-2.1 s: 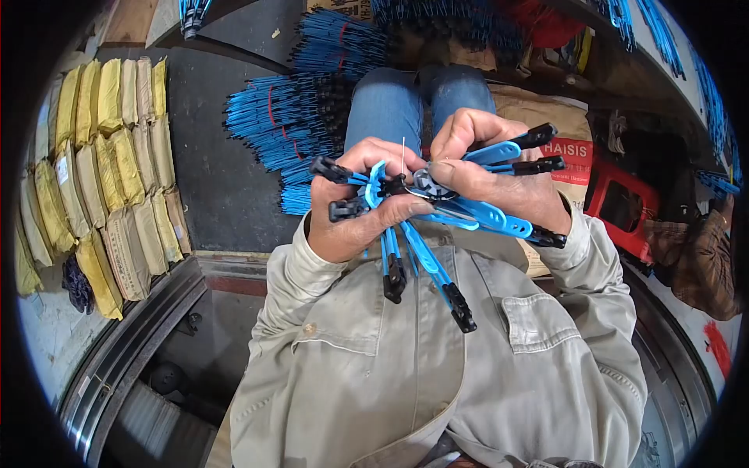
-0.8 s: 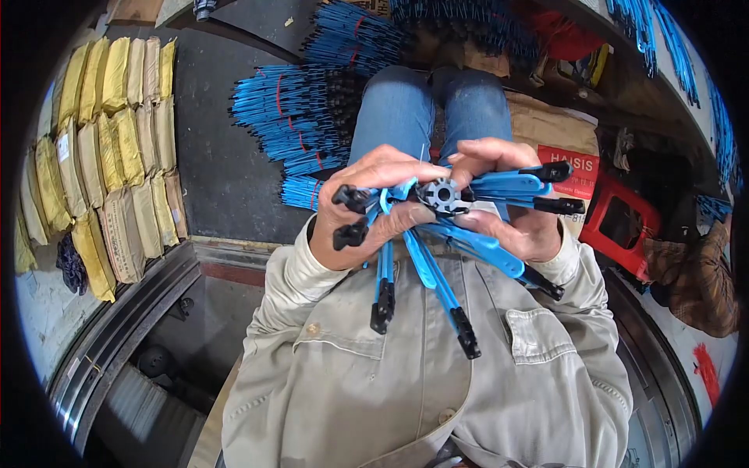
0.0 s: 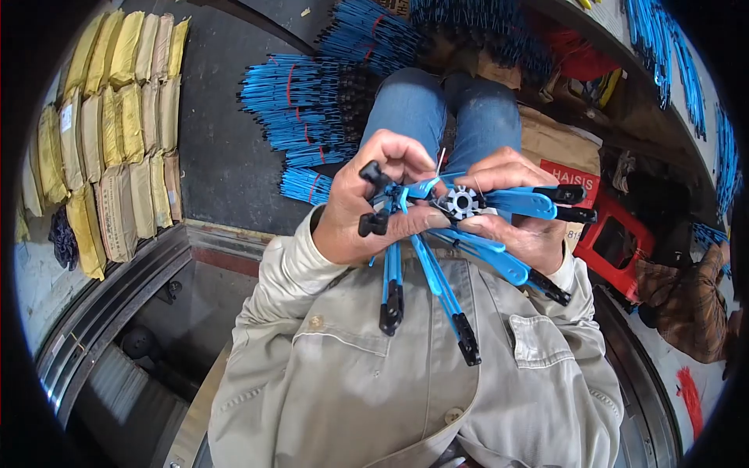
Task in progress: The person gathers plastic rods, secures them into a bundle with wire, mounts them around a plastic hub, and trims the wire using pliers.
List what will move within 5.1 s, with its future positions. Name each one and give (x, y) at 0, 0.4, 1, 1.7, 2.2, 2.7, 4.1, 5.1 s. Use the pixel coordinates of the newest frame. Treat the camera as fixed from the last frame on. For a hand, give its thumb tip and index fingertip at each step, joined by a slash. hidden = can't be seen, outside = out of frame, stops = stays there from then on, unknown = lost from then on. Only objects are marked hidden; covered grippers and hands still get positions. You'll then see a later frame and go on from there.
blue rod assembly wired around a grey hub: (456, 208) (450, 245) (460, 249) (461, 250) (427, 129) (450, 192) (407, 222) (447, 151)
left hand: (440, 226)/(429, 153) (408, 213)/(423, 201) (431, 252)/(425, 230) (443, 235)/(438, 219) (399, 189)/(359, 133) (435, 205)/(439, 158) (442, 253)/(433, 208) (468, 172)/(464, 153)
right hand: (457, 230)/(467, 188) (459, 267)/(463, 225) (472, 283)/(475, 237) (474, 269)/(475, 227) (431, 128)/(443, 103) (440, 210)/(472, 175) (422, 234)/(432, 217) outside

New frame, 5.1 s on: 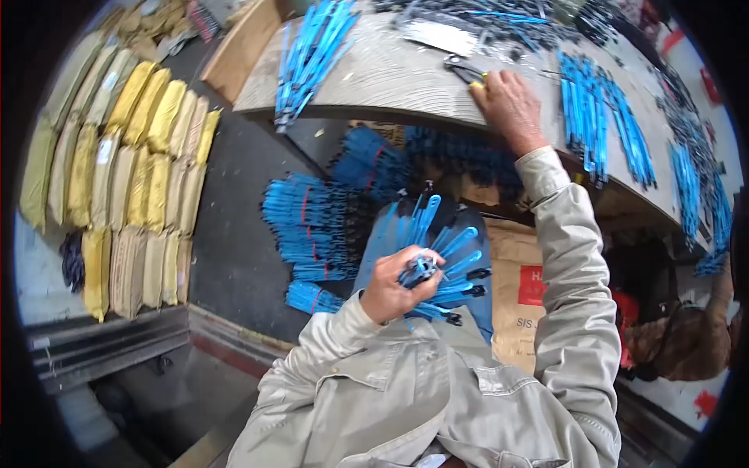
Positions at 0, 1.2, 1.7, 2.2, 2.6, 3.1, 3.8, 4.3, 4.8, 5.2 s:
blue rod assembly wired around a grey hub: (424, 267) (398, 288) (411, 312) (411, 302) (409, 298) (409, 298) (404, 294) (401, 291) (391, 287) (397, 292)
yellow-handled pliers: (470, 76) (468, 277) (470, 321) (461, 317) (458, 308) (461, 314) (456, 309) (460, 293) (449, 292) (459, 289)
left hand: (438, 280)/(435, 267) (430, 312)/(419, 278) (427, 344)/(445, 299) (432, 333)/(441, 289) (430, 336)/(442, 293) (428, 337)/(444, 295) (424, 335)/(431, 287) (423, 325)/(428, 269) (418, 319)/(418, 272) (423, 324)/(425, 274)
right hand: (472, 85)/(494, 84) (475, 273)/(472, 251) (490, 363)/(490, 336) (481, 319)/(483, 292) (474, 334)/(471, 303) (487, 348)/(471, 298) (483, 343)/(466, 317) (495, 292)/(478, 271) (476, 314)/(461, 291) (492, 289)/(474, 268)

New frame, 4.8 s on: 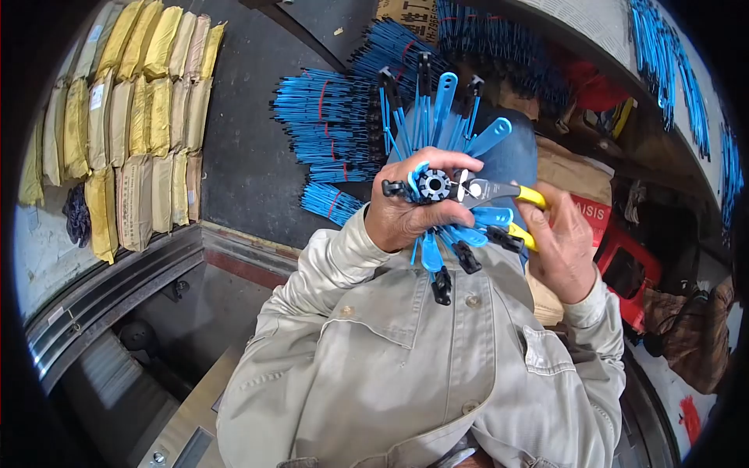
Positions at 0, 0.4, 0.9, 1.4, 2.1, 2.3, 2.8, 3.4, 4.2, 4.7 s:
blue rod assembly wired around a grey hub: (434, 185) (443, 192) (441, 187) (442, 185) (457, 206) (454, 206) (446, 212) (435, 142) outside hidden
yellow-handled pliers: (506, 201) (520, 199) (518, 196) (517, 200) (521, 242) (516, 247) (531, 239) (521, 192) outside (592, 15)
left hand: (471, 233)/(471, 169) (477, 241)/(482, 171) (472, 244)/(477, 164) (474, 234)/(476, 168) (471, 261)/(480, 208) (457, 275)/(482, 207) (458, 270)/(475, 216) (455, 191)/(465, 149) unknown
right hand: (528, 235)/(516, 204) (557, 208)/(543, 176) (556, 212)/(538, 179) (543, 219)/(530, 195) (529, 294)/(524, 289) (517, 292)/(518, 292) (536, 276)/(544, 260) (523, 219)/(532, 193) (603, 27)/(613, 16) (665, 43)/(672, 53)

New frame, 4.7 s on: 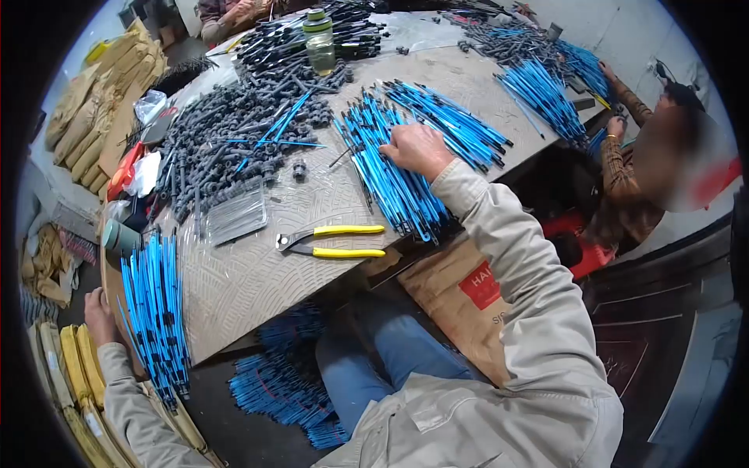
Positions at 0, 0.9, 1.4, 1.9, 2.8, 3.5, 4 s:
bunch of blue rods with black tips: (392, 158) (283, 209) (326, 294) (312, 353) (334, 344) (357, 351) (367, 361)
left hand: (103, 291)/(101, 286) (277, 244)/(260, 204) (238, 335)/(240, 292) (255, 325)/(262, 308) (309, 337)/(314, 315) (317, 322)/(333, 312) (337, 332)/(358, 338)
right hand: (390, 149)/(402, 144) (327, 226)/(320, 210) (356, 318)/(357, 304) (402, 173)/(415, 169) (386, 350)/(393, 343) (446, 128)/(454, 128) (449, 134)/(455, 135)

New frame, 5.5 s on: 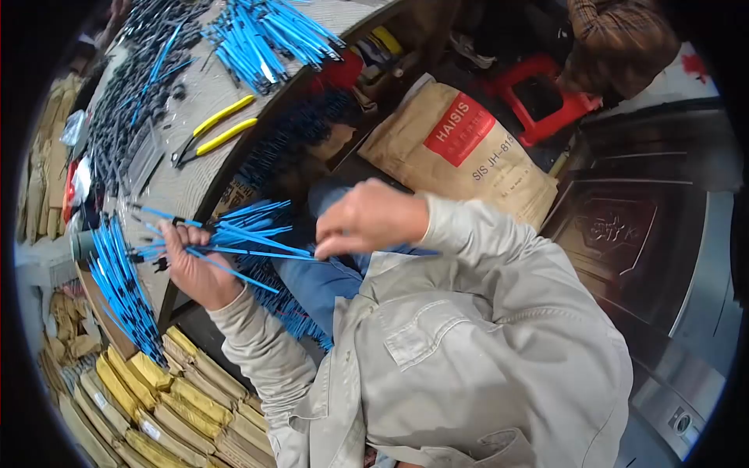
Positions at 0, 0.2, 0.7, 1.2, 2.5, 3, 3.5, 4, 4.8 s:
bunch of blue rods with black tips: (222, 238) (224, 227) (222, 225) (234, 246) (211, 228) (199, 207) (195, 235) (210, 272) (198, 224)
left hand: (165, 225)/(174, 225) (162, 215)/(172, 211) (183, 217)/(190, 196) (205, 221)/(231, 216) (175, 202)/(193, 182) (169, 187)/(182, 178) (170, 221)/(178, 199) (198, 257)/(199, 236) (157, 218)/(164, 188)
right hand: (325, 235)/(329, 225) (341, 26)/(342, 27) outside outside (317, 42)/(322, 46) (277, 65)/(273, 67) outside outside (312, 128)/(306, 108)

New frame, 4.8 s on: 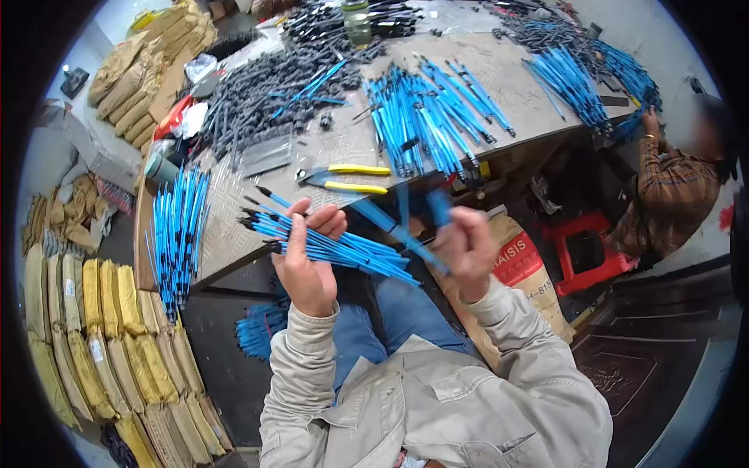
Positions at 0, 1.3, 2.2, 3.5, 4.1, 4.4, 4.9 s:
bunch of blue rods with black tips: (328, 243) (341, 243) (340, 224) (322, 270) (290, 303) (311, 301) (357, 315)
left hand: (299, 217)/(312, 198) (325, 218)/(333, 209) (334, 197)/(348, 183) (306, 247)/(318, 231) (280, 278)/(282, 261) (298, 310)/(304, 287) (382, 331)/(381, 312)
right hand: (445, 228)/(449, 214) (484, 93)/(487, 91) (426, 244)/(429, 231) (536, 76)/(536, 72) (374, 289)/(371, 275) (371, 310)/(366, 295) (358, 331)/(349, 311)

